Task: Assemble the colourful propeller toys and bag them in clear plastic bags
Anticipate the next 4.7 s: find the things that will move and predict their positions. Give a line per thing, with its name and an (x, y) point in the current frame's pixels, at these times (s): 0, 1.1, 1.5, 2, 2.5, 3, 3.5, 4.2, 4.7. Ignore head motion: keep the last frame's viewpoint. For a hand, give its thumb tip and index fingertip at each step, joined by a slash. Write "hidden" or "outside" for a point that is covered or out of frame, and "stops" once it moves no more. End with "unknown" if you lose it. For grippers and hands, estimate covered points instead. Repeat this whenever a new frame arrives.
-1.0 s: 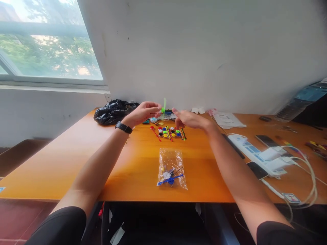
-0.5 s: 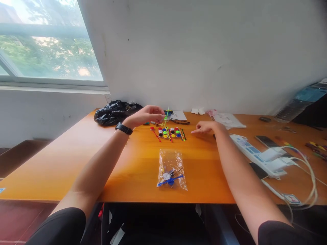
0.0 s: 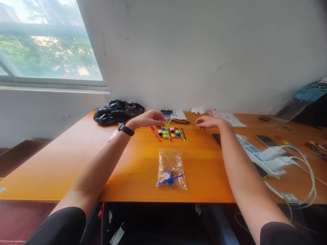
green propeller toy: (168, 124) (195, 114) (192, 122) (191, 123) (192, 123) (197, 115) (197, 117) (200, 122) (201, 123)
left hand: (167, 124)/(165, 124) (161, 120)/(160, 119) (159, 120)/(158, 120) (159, 121)/(157, 121) (158, 120)/(157, 120) (158, 121)/(157, 121) stops
right hand: (194, 128)/(196, 127) (193, 119)/(194, 118) (193, 121)/(193, 122) (192, 124)/(192, 125) (195, 121)/(194, 122) (198, 117)/(198, 118) (198, 117)/(198, 116) (203, 122)/(202, 120) (204, 123)/(201, 121)

